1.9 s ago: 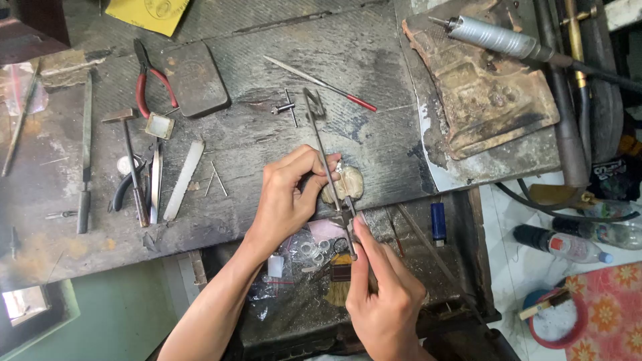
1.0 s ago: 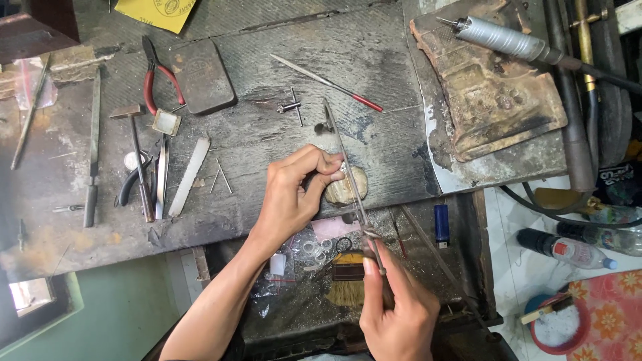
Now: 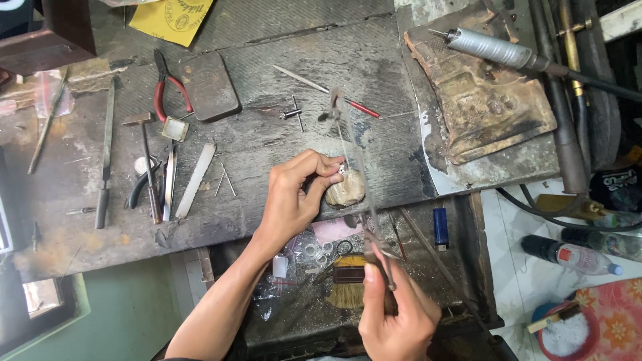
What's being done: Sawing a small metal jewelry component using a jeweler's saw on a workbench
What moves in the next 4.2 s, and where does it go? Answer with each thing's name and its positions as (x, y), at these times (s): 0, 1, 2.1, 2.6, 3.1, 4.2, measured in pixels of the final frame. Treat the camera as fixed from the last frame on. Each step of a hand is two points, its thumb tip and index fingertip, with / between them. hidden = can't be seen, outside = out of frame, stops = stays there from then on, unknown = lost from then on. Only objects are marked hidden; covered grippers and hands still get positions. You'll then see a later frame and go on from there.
jeweler's saw: (364, 191) (381, 200) (350, 193) (346, 184) stops
left hand: (338, 172)/(325, 184) (343, 175)/(336, 176) (340, 171)/(324, 182) (341, 171)/(325, 181) (339, 171)/(330, 180) (336, 170)/(330, 180)
right hand: (372, 269)/(378, 247) (384, 265)/(388, 245) (369, 251)/(370, 235) (364, 240)/(366, 219) (366, 246)/(370, 226) (367, 251)/(370, 229)

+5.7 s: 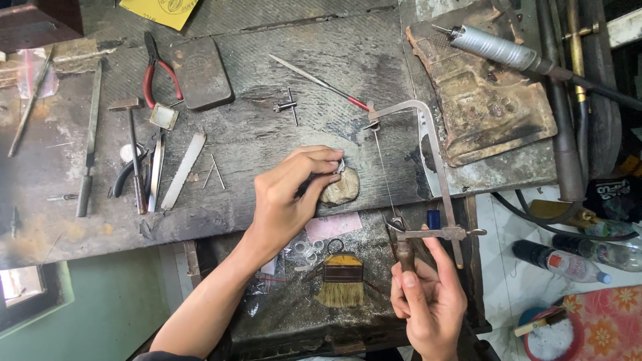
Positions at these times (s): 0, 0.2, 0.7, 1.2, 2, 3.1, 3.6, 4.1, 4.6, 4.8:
jeweler's saw: (416, 191) (420, 191) (389, 199) (376, 194) (376, 194) (355, 200) stops
left hand: (337, 172)/(332, 173) (347, 181)/(342, 174) (344, 173)/(344, 175) (344, 171)/(338, 175) (341, 168)/(328, 177) (343, 172)/(336, 174) (339, 173)/(326, 179) (337, 172)/(325, 183) (337, 171)/(321, 180) (338, 169)/(326, 177)
right hand: (409, 277)/(429, 235) (407, 280)/(434, 237) (381, 272)/(386, 250) (376, 260)/(379, 240) (380, 260)/(381, 239) (366, 265)/(374, 245) (362, 265)/(363, 255) (360, 264)/(362, 251) (360, 264)/(365, 248) (362, 265)/(369, 249)

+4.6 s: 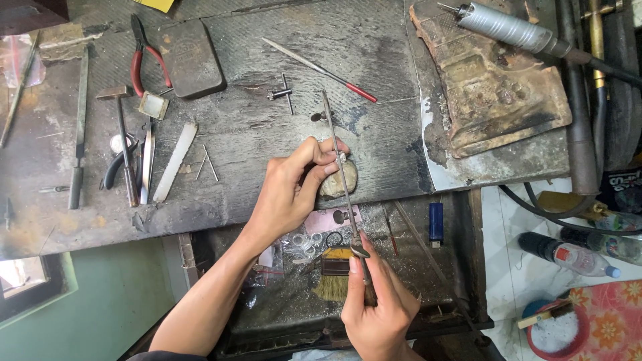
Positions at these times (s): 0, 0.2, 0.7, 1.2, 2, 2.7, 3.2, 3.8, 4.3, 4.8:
right hand: (355, 260)/(361, 244) (358, 261)/(366, 244) (359, 260)/(365, 246) (358, 260)/(364, 249) (378, 257)/(376, 232) (374, 261)/(378, 239) (362, 262)/(368, 244) (362, 263)/(369, 248) (361, 262)/(365, 245) (357, 261)/(361, 239)

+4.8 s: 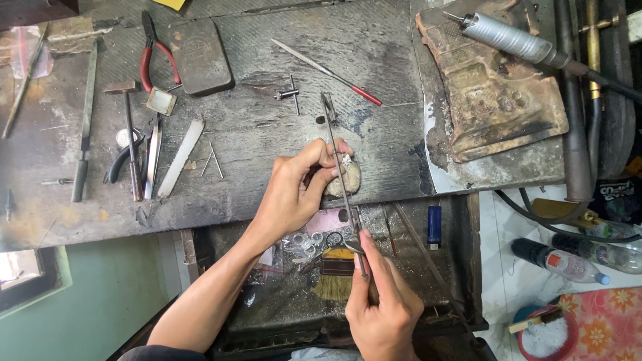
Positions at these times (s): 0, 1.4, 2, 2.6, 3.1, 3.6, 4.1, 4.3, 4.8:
jeweler's saw: (344, 193) (347, 184) (344, 174) (347, 178) (393, 180) (390, 183) (357, 182) stops
left hand: (334, 166)/(322, 174) (335, 163)/(327, 172) (334, 164)/(329, 172) (335, 163)/(327, 172) (338, 158)/(346, 154) (337, 158)/(339, 153) (341, 168)/(338, 165) (341, 163)/(330, 169) (338, 163)/(330, 169)
right hand: (360, 259)/(364, 238) (361, 257)/(368, 238) (359, 246)/(363, 225) (361, 252)/(365, 235) (390, 259)/(397, 237) (389, 260)/(393, 239) (369, 256)/(378, 241) (367, 250)/(373, 234) (367, 250)/(373, 232)

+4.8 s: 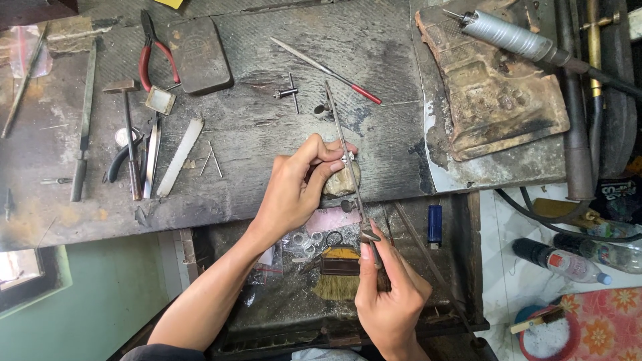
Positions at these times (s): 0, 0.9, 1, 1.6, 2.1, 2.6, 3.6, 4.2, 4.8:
right hand: (367, 249)/(373, 231) (365, 247)/(369, 228) (364, 246)/(368, 227) (363, 231)/(368, 213) (365, 235)/(371, 215) (371, 256)/(377, 236) (377, 257)/(382, 238) (370, 255)/(375, 237) (367, 253)/(372, 238)

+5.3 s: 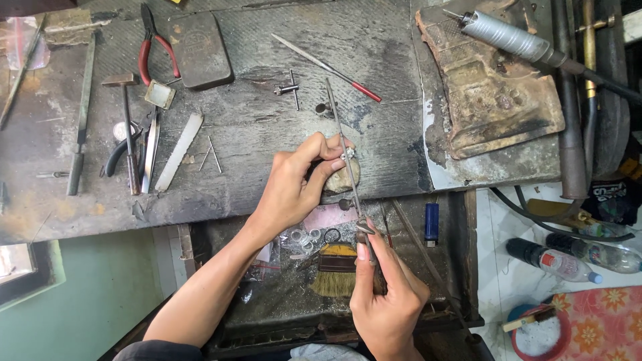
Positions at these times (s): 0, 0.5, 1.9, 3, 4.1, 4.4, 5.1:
jeweler's saw: (351, 175) (348, 174) (349, 174) (348, 161) (354, 177) stops
right hand: (363, 250)/(370, 233) (360, 245)/(364, 231) (357, 250)/(362, 228) (355, 235)/(362, 214) (369, 247)/(374, 225) (370, 243)/(375, 224) (374, 244)/(379, 224)

